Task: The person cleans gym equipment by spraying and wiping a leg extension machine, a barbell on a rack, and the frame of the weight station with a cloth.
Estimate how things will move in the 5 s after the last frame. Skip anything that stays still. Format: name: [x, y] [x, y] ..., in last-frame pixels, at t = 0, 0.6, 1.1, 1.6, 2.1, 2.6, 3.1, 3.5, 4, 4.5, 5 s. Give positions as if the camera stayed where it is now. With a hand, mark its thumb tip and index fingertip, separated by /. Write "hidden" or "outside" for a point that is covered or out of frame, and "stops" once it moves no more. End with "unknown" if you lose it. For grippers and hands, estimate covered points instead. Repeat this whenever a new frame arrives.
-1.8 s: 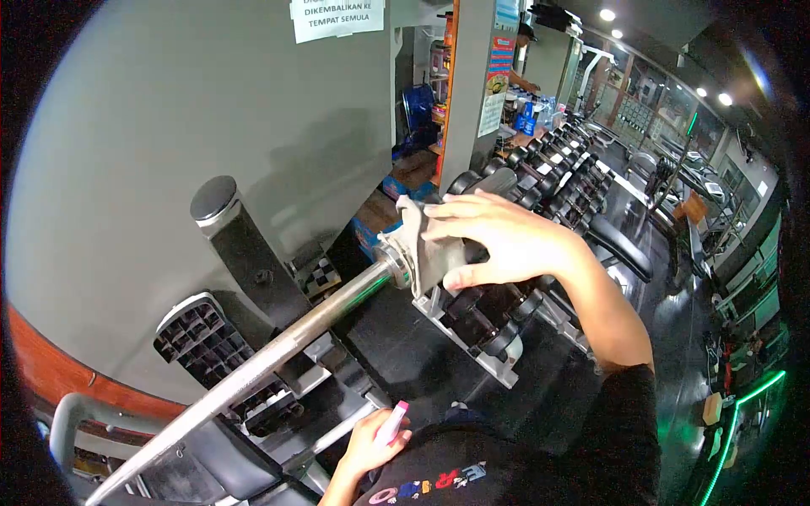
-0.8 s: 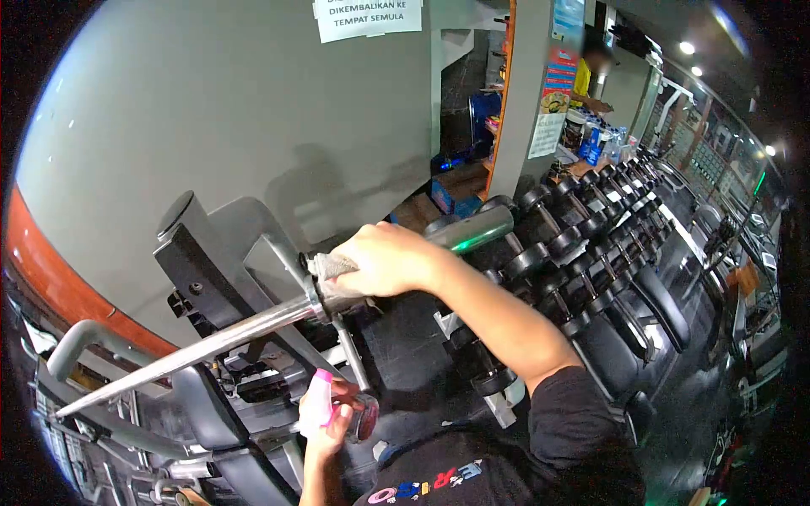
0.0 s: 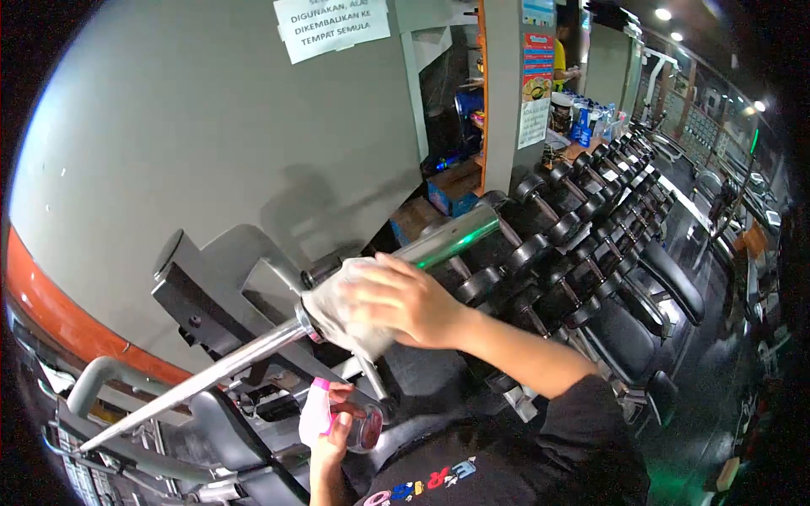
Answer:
grey cleaning cloth: [348, 307] [570, 263] [440, 216] [431, 206] [354, 296] [332, 176] [255, 348] [268, 343] [270, 349] [355, 424] [411, 416]
clear spray bottle with pink nozzle: [339, 419] [361, 387] [385, 407] [416, 425] [409, 425] [319, 450] [296, 474] [293, 455] [255, 475] [168, 432] [184, 416]
left hand: [346, 415]/[340, 395] [367, 380]/[363, 358] [391, 396]/[381, 380] [426, 412]/[412, 390] [428, 419]/[418, 403] [326, 441]/[316, 425] [308, 472]/[307, 460] [305, 467]/[308, 453] [255, 475]/[265, 462] [180, 437]/[177, 426] [198, 413]/[196, 423]
right hand: [380, 323]/[349, 309] [531, 283]/[546, 261] [440, 224]/[446, 217] [441, 201]/[438, 212] [405, 312]/[360, 296] [361, 180]/[352, 179] [283, 375]/[256, 332] [277, 361]/[272, 332] [301, 365]/[252, 343] [365, 418]/[366, 402] [419, 414]/[415, 406]

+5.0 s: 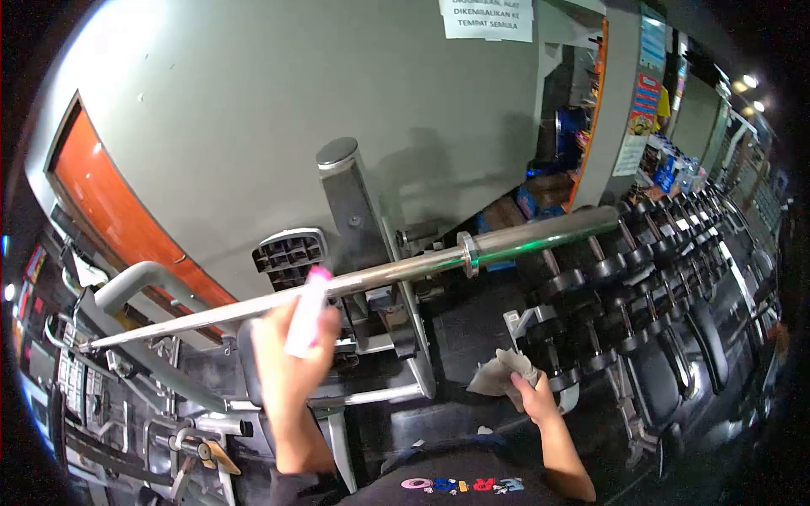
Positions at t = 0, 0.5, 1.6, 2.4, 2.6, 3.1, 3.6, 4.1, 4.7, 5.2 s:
grey cleaning cloth: [504, 376] [498, 352] [301, 164] [424, 97] [309, 170] [345, 161] [327, 220] [453, 323] [422, 312] [412, 326]
clear spray bottle with pink nozzle: [308, 316] [381, 411] [375, 416] [351, 417] [347, 415] [370, 426] [339, 424] [352, 423] [363, 416] [339, 426]
left hand: [332, 315]/[318, 328] [391, 393]/[385, 391] [389, 422]/[382, 417] [360, 427]/[359, 420] [358, 425]/[356, 418] [381, 436]/[384, 431] [347, 427]/[356, 415] [362, 422]/[371, 410] [371, 418]/[380, 401] [352, 428]/[354, 409]
right hand: [514, 374]/[509, 367] [508, 348]/[500, 347] [342, 217]/[309, 187] [432, 79]/[434, 68] [305, 186]/[299, 156] [327, 203]/[329, 192] [356, 249]/[315, 241] [468, 316]/[466, 290] [418, 335]/[426, 314] [427, 325]/[419, 323]

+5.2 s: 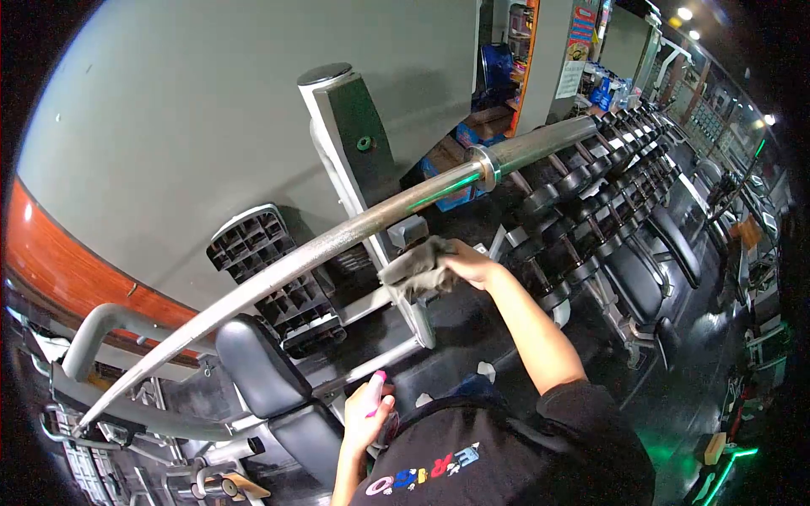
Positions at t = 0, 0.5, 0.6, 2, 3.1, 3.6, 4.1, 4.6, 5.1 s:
grey cleaning cloth: [418, 269] [476, 344] [491, 312] [460, 272] [391, 110] [377, 159] [356, 162] [408, 227] [396, 259]
clear spray bottle with pink nozzle: [377, 405] [425, 368] [443, 354] [402, 335] [496, 236] [483, 242] [491, 303] [478, 372] [487, 373]
left hand: [392, 402]/[384, 381] [443, 374]/[434, 368] [460, 360]/[450, 355] [433, 299]/[392, 319] [506, 226]/[477, 232] [501, 226]/[467, 243] [506, 273]/[474, 294] [475, 357]/[469, 358] [479, 360]/[469, 363]
right hand: [434, 263]/[424, 263] [487, 352]/[481, 339] [500, 326]/[492, 310] [461, 258]/[452, 255] [416, 138]/[394, 126] [414, 174]/[407, 173] [369, 188]/[348, 161] [419, 256]/[396, 238] [411, 280]/[396, 269]

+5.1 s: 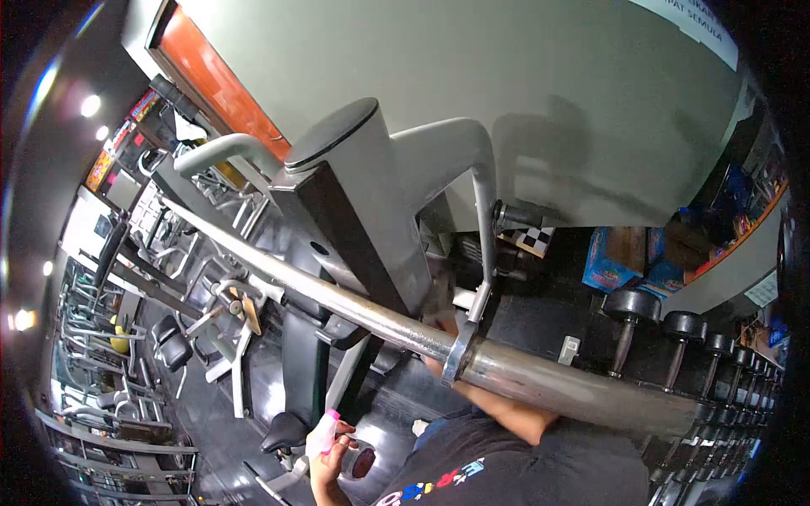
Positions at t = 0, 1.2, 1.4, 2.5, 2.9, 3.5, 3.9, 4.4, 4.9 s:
grey cleaning cloth: [437, 307] [385, 341] [397, 351] [451, 329] [444, 322] [433, 365] [391, 407] [380, 438] [353, 435]
clear spray bottle with pink nozzle: [340, 445] [303, 421] [301, 425] [366, 421] [402, 424] [371, 427] [325, 433] [345, 454] [335, 446]
left hand: [346, 435]/[347, 428] [313, 426]/[320, 408] [312, 430]/[317, 415] [385, 425]/[381, 418] [419, 423]/[412, 419] [387, 429]/[382, 424] [333, 429]/[347, 414] [346, 441]/[356, 438] [331, 431]/[334, 422]
right hand: [428, 334]/[428, 314] [398, 366]/[390, 346] [416, 374]/[404, 357] [477, 330]/[471, 316] [424, 335]/[429, 306] [434, 367]/[441, 348] [404, 404]/[396, 392] [379, 441]/[384, 428] [344, 448]/[354, 430]

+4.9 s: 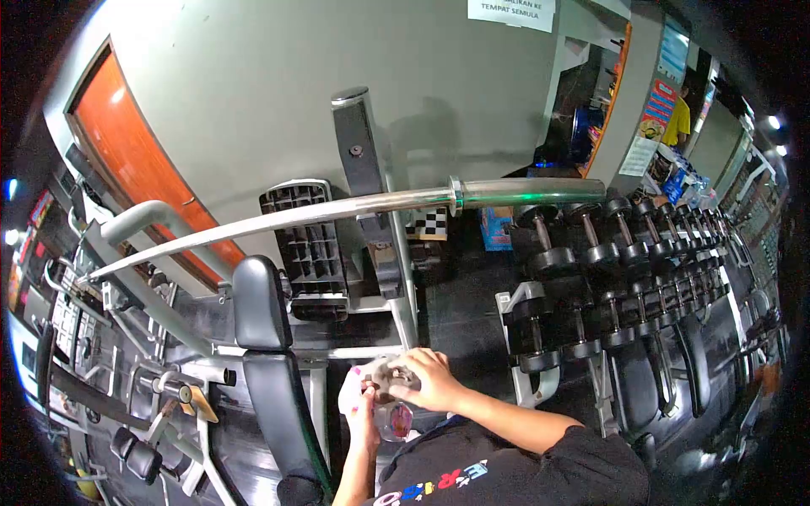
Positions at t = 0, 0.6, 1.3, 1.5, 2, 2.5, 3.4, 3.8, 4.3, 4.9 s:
grey cleaning cloth: [394, 373] [389, 333] [348, 352] [357, 343] [304, 299] [327, 313] [310, 294] [306, 271] [317, 197] [344, 107]
clear spray bottle with pink nozzle: [380, 405] [397, 373] [418, 348] [414, 359] [341, 337] [347, 330] [387, 337] [419, 310] [292, 167] [294, 163]
left hand: [369, 389]/[366, 381] [419, 367]/[387, 346] [354, 384]/[346, 354] [358, 368]/[352, 340] [313, 318]/[313, 299] [311, 328]/[325, 292] [291, 288]/[315, 285] [286, 259]/[306, 256] [308, 195]/[327, 199] [342, 127]/[347, 112]
right hand: [394, 388]/[394, 362] [415, 393]/[399, 354] [423, 343]/[392, 329] [418, 349]/[380, 337] [336, 326]/[323, 313] [347, 317]/[350, 302] [376, 332]/[376, 312] [397, 318]/[400, 297] [282, 182]/[300, 160] [294, 169]/[300, 155]

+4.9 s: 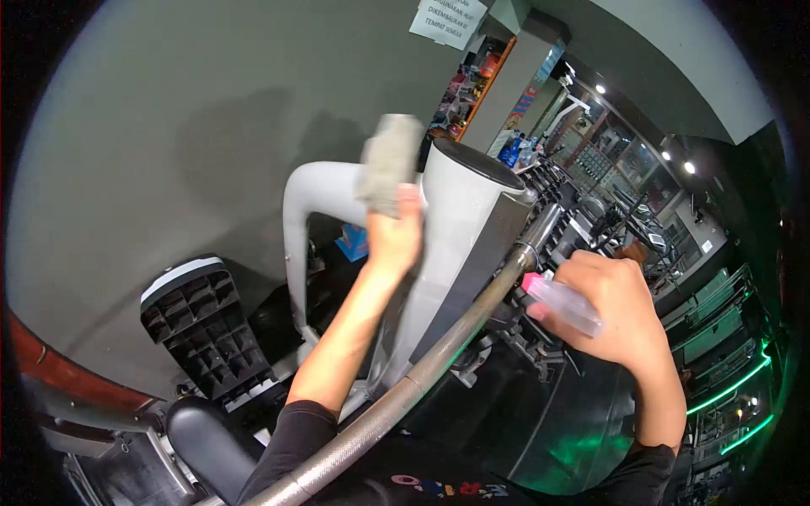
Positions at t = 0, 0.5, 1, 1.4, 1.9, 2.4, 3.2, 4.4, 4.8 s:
grey cleaning cloth: [390, 164] [502, 200] [445, 233] [451, 277] [467, 167] [392, 322] [376, 392] [378, 338] [363, 311]
clear spray bottle with pink nozzle: [562, 306] [611, 297] [614, 310] [572, 317] [588, 355] [559, 379] [431, 391] [489, 397] [502, 400]
left hand: [409, 201]/[380, 170] [504, 254]/[516, 206] [453, 260]/[458, 220] [434, 307]/[461, 278] [486, 214]/[473, 154] [417, 323]/[406, 297] [359, 370]/[373, 369] [395, 336]/[378, 327] [388, 324]/[372, 310]
right hand: [541, 311]/[571, 294] [586, 305]/[593, 286] [595, 318]/[595, 303] [549, 324]/[544, 306] [606, 358]/[580, 347] [577, 374]/[551, 371] [421, 393]/[430, 385] [480, 404]/[480, 394] [495, 406]/[494, 398]

